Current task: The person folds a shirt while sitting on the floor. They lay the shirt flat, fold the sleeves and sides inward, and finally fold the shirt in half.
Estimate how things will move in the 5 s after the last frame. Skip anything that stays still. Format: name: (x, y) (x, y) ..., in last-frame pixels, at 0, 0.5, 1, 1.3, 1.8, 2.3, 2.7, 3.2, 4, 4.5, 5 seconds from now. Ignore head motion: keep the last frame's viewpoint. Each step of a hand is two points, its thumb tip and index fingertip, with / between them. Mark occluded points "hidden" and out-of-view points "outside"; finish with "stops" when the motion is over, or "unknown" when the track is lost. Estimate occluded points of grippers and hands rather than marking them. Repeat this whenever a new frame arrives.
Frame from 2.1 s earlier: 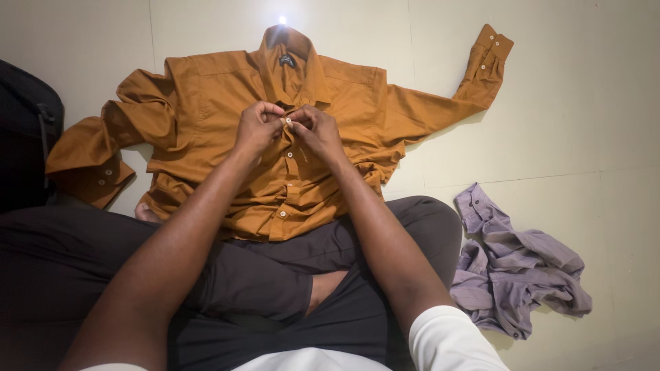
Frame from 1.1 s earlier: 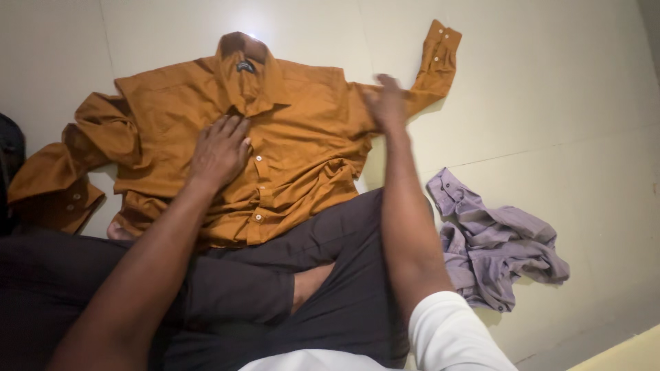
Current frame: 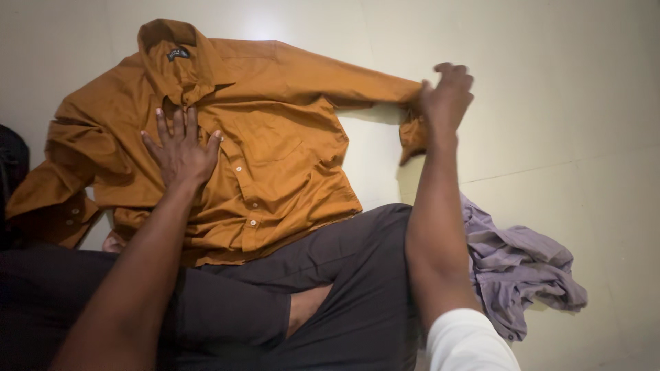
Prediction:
orange button-up shirt: (232, 147) (202, 122) (221, 107) (210, 100) (193, 80) (176, 75) (187, 44) (259, 113) (263, 117) (258, 125) (237, 150)
left hand: (219, 132)/(188, 107) (155, 75)/(114, 61) (162, 75)/(146, 69) (141, 155)/(112, 114) (121, 110)/(84, 79) (103, 96)/(64, 67) (112, 87)/(68, 61) (191, 171)/(158, 137) (155, 168)/(144, 162) (27, 129)/(39, 125) (114, 100)/(112, 95)
right hand: (426, 82)/(437, 69) (248, 213)/(225, 190) (281, 142)/(274, 134) (273, 130)/(264, 117) (251, 93)/(241, 88) (227, 73)/(217, 66) (257, 40)/(245, 26) (361, 113)/(356, 106) (335, 165)/(332, 143) (322, 231)/(305, 205) (402, 123)/(388, 101)

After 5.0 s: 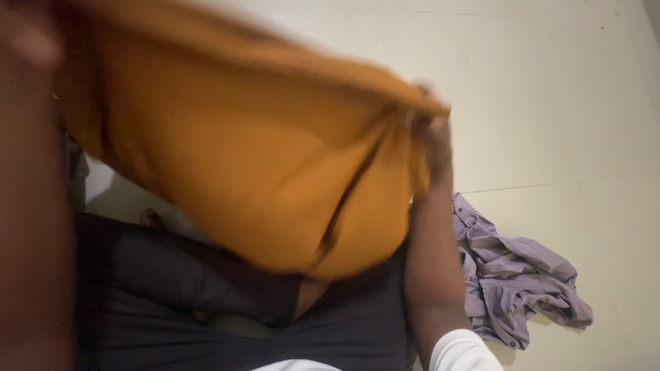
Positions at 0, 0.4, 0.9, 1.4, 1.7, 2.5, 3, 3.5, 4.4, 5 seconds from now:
orange button-up shirt: (258, 139) (240, 126) (238, 121) (251, 119) (281, 134) (287, 126) (289, 123) (292, 133) (285, 119) (283, 125)
left hand: (150, 90)/(147, 87) (223, 114)/(212, 92) (265, 222)/(280, 203) (245, 223)/(254, 215) (214, 198)/(223, 186) (184, 153)/(179, 156) (193, 142)/(196, 144) (188, 148)/(191, 145) (229, 164)/(203, 122) (207, 148)/(181, 124)
right hand: (413, 117)/(400, 100) (380, 108)/(379, 125) (389, 114)/(392, 112) (398, 121)/(405, 115) (387, 119)/(402, 102) (259, 259)/(256, 240) (307, 148)/(297, 146) (241, 287)/(228, 284) (349, 136)/(367, 109) (359, 142)/(372, 122)

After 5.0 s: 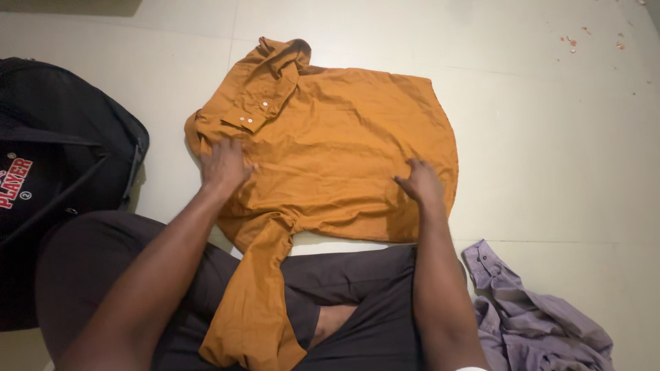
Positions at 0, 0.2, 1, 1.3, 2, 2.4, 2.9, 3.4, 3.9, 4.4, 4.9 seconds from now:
orange button-up shirt: (325, 155) (335, 155) (325, 153) (321, 152) (321, 148) (328, 150) (320, 151) (325, 145) (322, 138) (314, 135) (304, 130)
left hand: (255, 167)/(237, 143) (260, 132)/(232, 104) unknown
right hand: (394, 179)/(408, 162) (365, 186)/(374, 171) (364, 179)/(371, 166) (376, 166)/(390, 150) (360, 157)/(370, 137) (387, 150)/(401, 133) (379, 153)/(388, 136) (384, 151)/(393, 134) (308, 163)/(316, 135) (416, 144)/(427, 131) (323, 166)/(333, 139)

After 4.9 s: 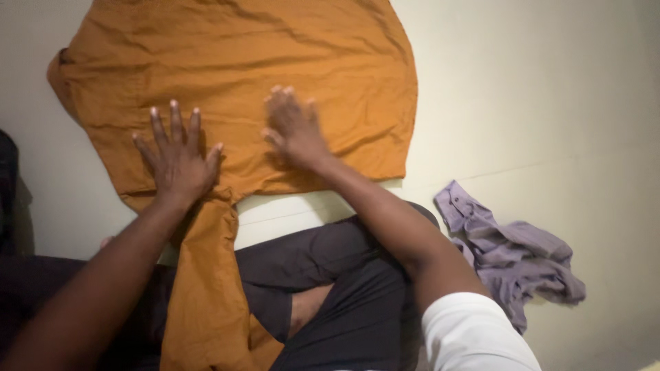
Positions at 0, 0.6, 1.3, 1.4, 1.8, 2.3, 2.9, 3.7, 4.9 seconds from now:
orange button-up shirt: (237, 88) (235, 81) (267, 104) (269, 104) (265, 105) (259, 95) (249, 88) (249, 87) (238, 93)
left hand: (219, 143)/(190, 107) (224, 144)/(192, 111) (173, 189)/(128, 188) (179, 191)/(155, 193) (159, 189)/(139, 192) (249, 196)/(216, 150) (258, 195)/(225, 146) (198, 126)/(156, 94) (173, 68)/(131, 30)
right hand: (272, 129)/(276, 93) (410, 104)/(419, 98) (410, 189)/(417, 186) (413, 190)/(418, 185) (417, 191)/(420, 186) (294, 173)/(302, 179) (348, 143)/(362, 164) (334, 115)/(341, 83) (264, 89)/(263, 54)

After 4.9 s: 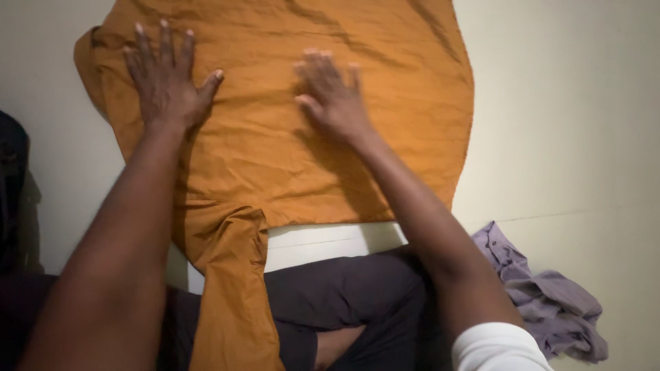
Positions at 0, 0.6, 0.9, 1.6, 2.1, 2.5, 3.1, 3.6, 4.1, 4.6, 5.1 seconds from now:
orange button-up shirt: (278, 98) (287, 94) (291, 94) (284, 102) (307, 120) (304, 131) (301, 122) (311, 119) (303, 118) (296, 117) (299, 130)
left hand: (221, 67)/(183, 23) (216, 66)/(176, 15) (214, 63)/(174, 14) (217, 68)/(179, 23) (173, 126)/(156, 123) (181, 187)/(162, 195) (176, 202)/(148, 177) (191, 212)/(200, 195) (176, 209)/(189, 193) (172, 212)/(183, 203) (164, 216)/(183, 193)
right hand: (308, 98)/(311, 62) (445, 6)/outside (390, 1)/outside (402, 113)/(410, 86) (412, 152)/(419, 141) (315, 264)/(309, 235) (393, 208)/(390, 194) (434, 210)/(428, 204) (436, 214)/(435, 209) (446, 207)/(439, 198) (440, 216)/(437, 218)

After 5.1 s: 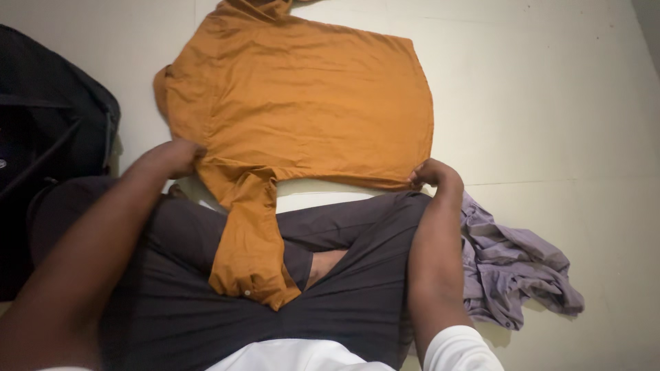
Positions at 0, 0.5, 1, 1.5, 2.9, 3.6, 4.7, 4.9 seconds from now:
orange button-up shirt: (294, 106) (282, 84) (285, 89) (271, 82) (295, 88) (299, 91) (278, 90) (279, 91)
left hand: (187, 168)/(203, 154) (180, 100)/(184, 101) (198, 105)/(202, 93) (180, 103)/(183, 105) (195, 127)/(179, 128) (194, 123)/(181, 125) (179, 139)/(164, 137) (179, 120)/(165, 114)
right hand: (413, 176)/(411, 179) (408, 121)/(409, 120) (335, 195)/(316, 161) (319, 89)/(318, 77) (413, 150)/(424, 145) (413, 140)/(419, 138) (411, 138)/(416, 133) (419, 125)/(423, 124)

